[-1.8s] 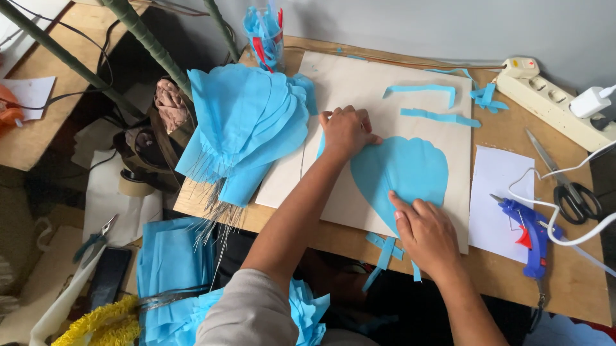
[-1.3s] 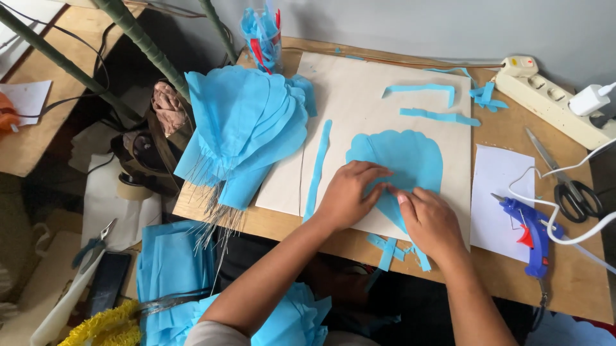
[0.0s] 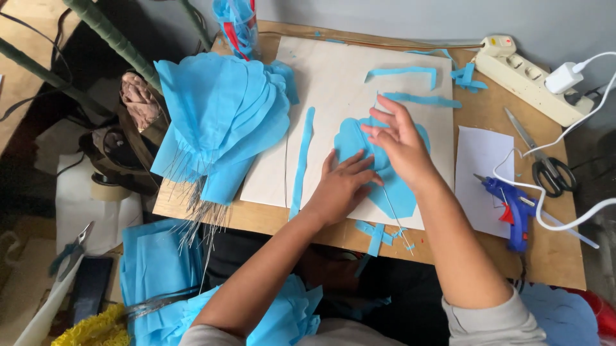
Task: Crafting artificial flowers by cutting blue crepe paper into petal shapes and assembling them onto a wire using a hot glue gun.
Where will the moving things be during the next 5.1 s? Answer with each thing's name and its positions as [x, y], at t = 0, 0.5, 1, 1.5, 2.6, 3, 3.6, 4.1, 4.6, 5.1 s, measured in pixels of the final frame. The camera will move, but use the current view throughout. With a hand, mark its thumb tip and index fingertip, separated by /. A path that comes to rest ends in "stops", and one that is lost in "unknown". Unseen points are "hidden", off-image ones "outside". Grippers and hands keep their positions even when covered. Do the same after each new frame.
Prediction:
blue hot glue gun: [511, 204] [511, 204] [527, 213] [475, 223] [412, 189] [413, 193] [420, 200] [425, 206] [424, 211] [430, 213]
left hand: [369, 190]/[376, 184] [368, 189]/[377, 163] [391, 204]/[377, 162] [397, 209]/[375, 162] [392, 209]/[372, 161] [392, 210]/[372, 161] [396, 210]/[372, 161] stops
right hand: [379, 135]/[381, 103] [520, 227]/[538, 231] [528, 239]/[538, 230] [468, 244]/[473, 228] [417, 200]/[430, 202] [418, 206]/[432, 206] [420, 215]/[435, 211] [423, 222]/[442, 219] [423, 228]/[441, 227] [428, 231]/[446, 227]

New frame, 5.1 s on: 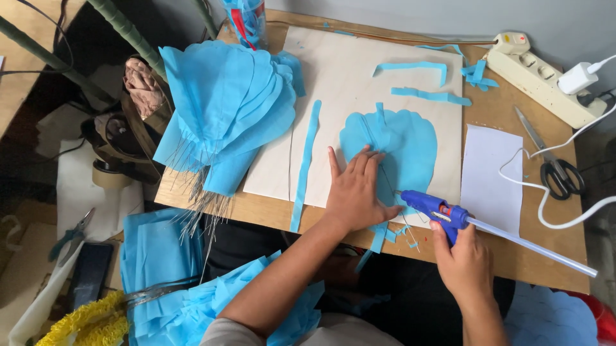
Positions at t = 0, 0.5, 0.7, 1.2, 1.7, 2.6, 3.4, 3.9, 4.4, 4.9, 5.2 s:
blue hot glue gun: [436, 210] [438, 213] [437, 215] [434, 217] [542, 218] [519, 203] stops
narrow blue paper strip: [381, 127] [381, 127] [381, 127] [381, 127] [381, 127] [383, 130] [391, 179] [391, 184] [390, 185] [385, 174] [386, 180]
left hand: [403, 209]/[380, 157] [406, 211]/[382, 157] [406, 211]/[381, 158] [407, 214]/[382, 160] [404, 218]/[383, 160] [404, 219]/[382, 160] [402, 210]/[380, 154] [402, 209]/[379, 153] [401, 208]/[381, 153] [388, 201]/[379, 156] [387, 206]/[379, 156]
right hand: [433, 229]/[451, 225] [436, 233]/[454, 232] [437, 234]/[455, 230] [433, 235]/[451, 218] [524, 232]/[558, 243] [385, 149]/[393, 141] [402, 198]/[403, 200] [403, 200]/[401, 204] [399, 204]/[400, 203] [374, 199]/[391, 186] [387, 211]/[391, 187]

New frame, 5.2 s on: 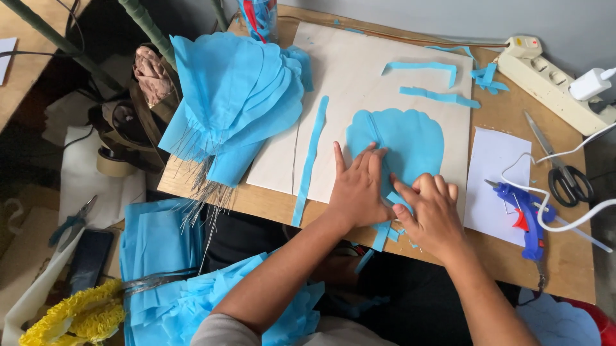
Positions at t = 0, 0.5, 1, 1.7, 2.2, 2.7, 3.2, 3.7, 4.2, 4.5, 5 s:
blue hot glue gun: [525, 210] [525, 210] [525, 210] [525, 210] [525, 210] [525, 210] [525, 210] [534, 212] [479, 228] [450, 216] [434, 214]
narrow blue paper strip: [391, 178] [390, 178] [390, 178] [390, 178] [389, 170] [387, 162] stops
left hand: [390, 205]/[384, 154] [396, 205]/[388, 157] [376, 159]/[382, 130] [381, 216]/[394, 182] [385, 221]/[398, 186] [382, 222]/[395, 189] [393, 216]/[400, 182] [414, 209]/[399, 180] [413, 214]/[397, 177] stops
right hand: [390, 209]/[395, 187] [402, 229]/[400, 199] [403, 226]/[400, 197] [407, 240]/[409, 214] [416, 237]/[414, 237] [415, 154]/[411, 156] [524, 227]/[536, 223] [534, 231]/[541, 231] [481, 246]/[480, 245] [449, 236]/[455, 230] [430, 228]/[449, 220]

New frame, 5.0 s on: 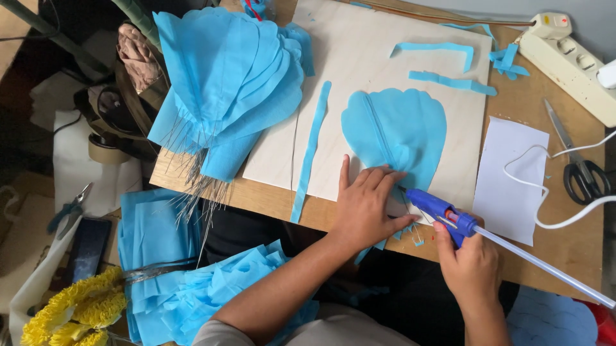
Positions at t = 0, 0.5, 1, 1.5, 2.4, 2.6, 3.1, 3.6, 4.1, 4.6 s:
blue hot glue gun: [443, 213] [447, 215] [445, 221] [450, 227] [545, 212] [535, 211] [540, 218] stops
narrow blue paper strip: [395, 156] [395, 156] [395, 156] [395, 156] [395, 156] [395, 156] [395, 167] [394, 168] [391, 166] [399, 170]
left hand: [420, 217]/[401, 173] [421, 218]/[401, 173] [419, 217]/[402, 174] [420, 218]/[402, 174] [426, 220]/[402, 173] [423, 219]/[394, 177] [416, 220]/[393, 174] [414, 216]/[395, 175] [410, 212]/[395, 175] [408, 222]/[398, 173]
right hand: [438, 227]/[459, 219] [440, 231]/[463, 220] [441, 238]/[464, 225] [445, 243]/[468, 228] [548, 230]/[563, 240] [543, 230]/[561, 239] [403, 182]/[413, 172] [425, 205]/[406, 204] [425, 211]/[406, 209] [404, 259]/[408, 207]

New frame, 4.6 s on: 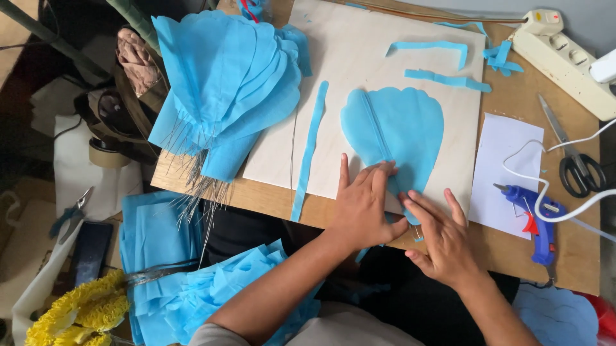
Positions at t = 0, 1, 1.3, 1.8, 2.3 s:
left hand: [405, 218]/[394, 170] [397, 170]/[396, 134] [391, 183]/[396, 146] [397, 173]/[397, 138] [406, 181]/[400, 137]
right hand: [402, 255]/[405, 204] [402, 240]/[407, 201] [401, 231]/[402, 193] [381, 217]/[401, 192] [458, 239]/[445, 224]

